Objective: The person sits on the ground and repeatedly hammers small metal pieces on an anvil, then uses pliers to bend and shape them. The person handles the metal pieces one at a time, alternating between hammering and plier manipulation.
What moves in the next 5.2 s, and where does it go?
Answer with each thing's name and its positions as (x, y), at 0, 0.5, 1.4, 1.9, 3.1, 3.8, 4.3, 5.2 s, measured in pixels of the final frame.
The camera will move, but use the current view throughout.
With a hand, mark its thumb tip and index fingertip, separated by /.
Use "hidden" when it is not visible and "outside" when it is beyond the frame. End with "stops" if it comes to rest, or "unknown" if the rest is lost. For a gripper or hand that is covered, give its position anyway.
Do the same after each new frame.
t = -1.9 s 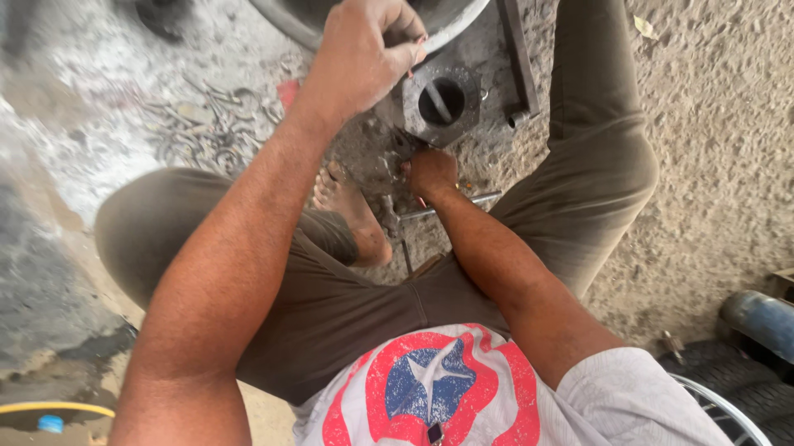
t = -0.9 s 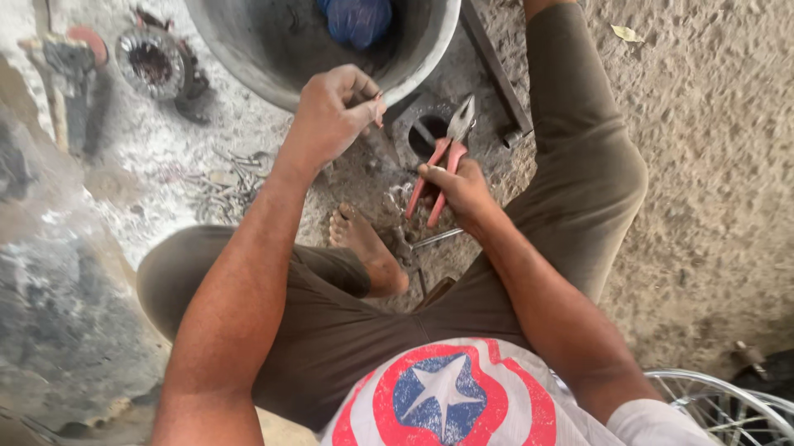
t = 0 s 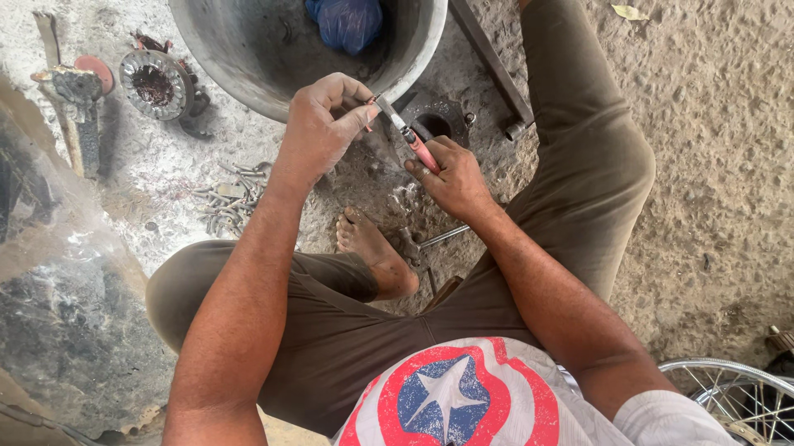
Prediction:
left hand: (373, 108)/(369, 102) (378, 111)/(373, 112) (366, 116)/(372, 126) (365, 122)/(369, 130) (372, 127)/(381, 128) (366, 110)/(368, 107) (366, 111)/(366, 111) (372, 109)/(373, 109)
right hand: (408, 164)/(423, 164) (411, 158)/(433, 169) (409, 168)/(424, 170) (412, 167)/(430, 159) (421, 172)/(435, 171) (418, 161)/(433, 151) (419, 157)/(438, 154) (424, 155)/(449, 162)

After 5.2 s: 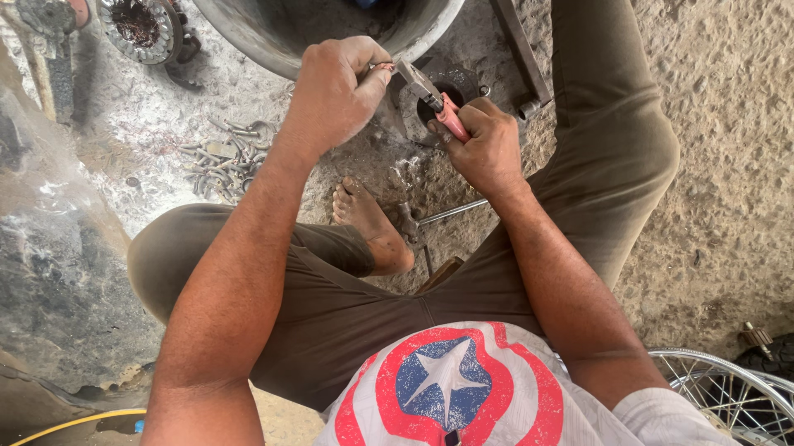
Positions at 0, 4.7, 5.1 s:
red-handled pliers: (440, 108) (425, 202) (427, 197)
right hand: (434, 127)/(460, 137) (413, 198)/(423, 187) (462, 97)/(466, 97)

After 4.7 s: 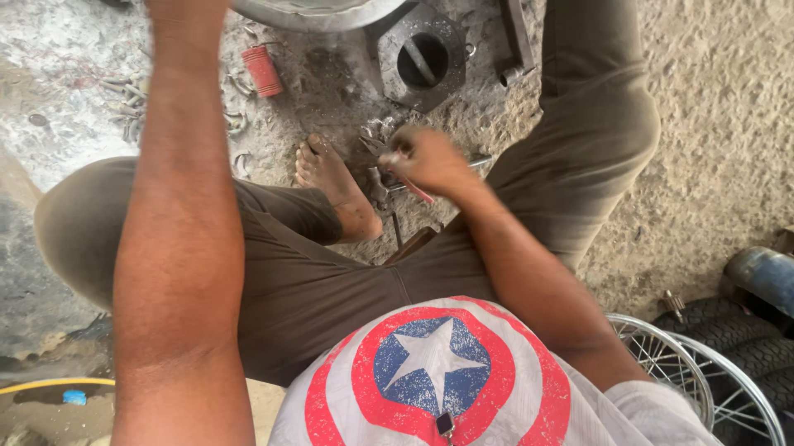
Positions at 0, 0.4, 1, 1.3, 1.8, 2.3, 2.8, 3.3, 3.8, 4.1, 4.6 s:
red thread spool: (262, 71) (262, 71) (323, 123) (324, 115) stops
small curved metal lever: hidden hidden hidden (198, 76) (228, 79) (349, 73) (418, 94) (419, 103) (414, 90) stops
right hand: (385, 162)/(395, 151) (448, 54)/(451, 54) (422, 92)/(425, 86) (433, 88)/(437, 84) (422, 93)/(426, 86) (402, 90)/(406, 62) (428, 100)/(431, 89) (436, 109)/(436, 97) (420, 106)/(431, 88) (418, 110)/(431, 91) (413, 110)/(425, 95)

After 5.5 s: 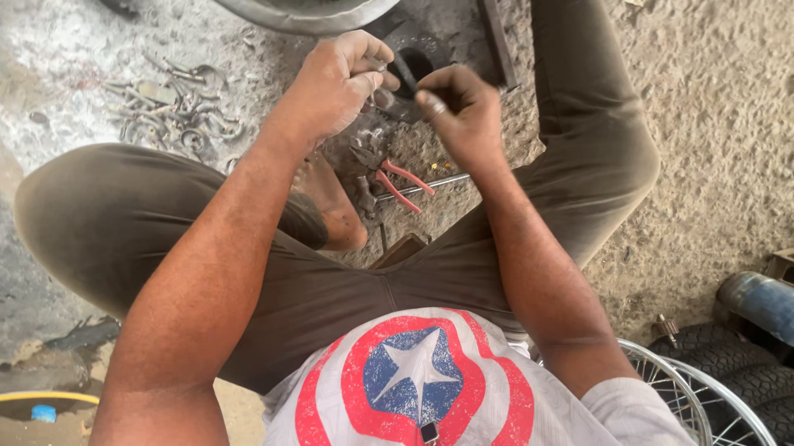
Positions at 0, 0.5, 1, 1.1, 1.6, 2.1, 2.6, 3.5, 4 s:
small curved metal lever: (377, 67) (394, 97) (402, 96) (403, 95) (404, 96) hidden hidden hidden hidden
left hand: (373, 81)/(389, 62) (378, 102)/(410, 59) (394, 97)/(409, 85) (398, 97)/(408, 80) (398, 102)/(423, 39) (385, 73)/(407, 25) (407, 49)/outside (397, 65)/(376, 38) (382, 70)/(372, 52)
right hand: (420, 90)/(425, 83) (396, 110)/(403, 90) (412, 95)/(419, 94) (412, 97)/(418, 92) (412, 103)/(415, 89) (407, 84)/(413, 77) (393, 92)/(397, 75) (381, 98)/(385, 78) (393, 89)/(395, 77)

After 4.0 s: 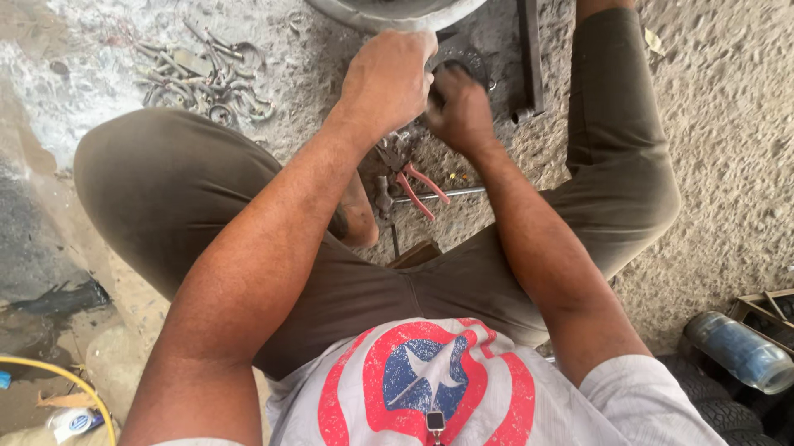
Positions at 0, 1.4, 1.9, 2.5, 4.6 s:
left hand: (428, 78)/(422, 59) (442, 83)/(433, 60) (451, 59)/(433, 49) (456, 69)/(441, 56) unknown
right hand: (426, 96)/(431, 85) (427, 83)/(434, 76) (414, 90)/(424, 94) (410, 90)/(422, 80) (410, 97)/(418, 95)

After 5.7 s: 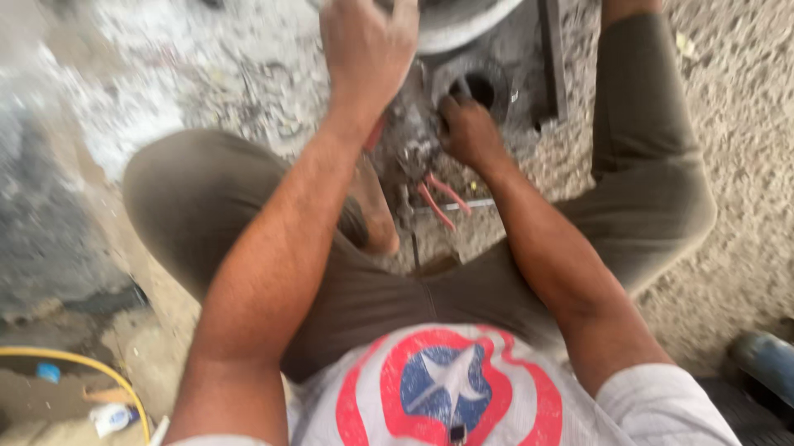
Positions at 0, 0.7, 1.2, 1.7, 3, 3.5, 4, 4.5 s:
left hand: outside (415, 1)/outside (430, 11)/(414, 4) (433, 21)/(418, 12) (439, 32)/(426, 27) (438, 39)/(426, 36) stops

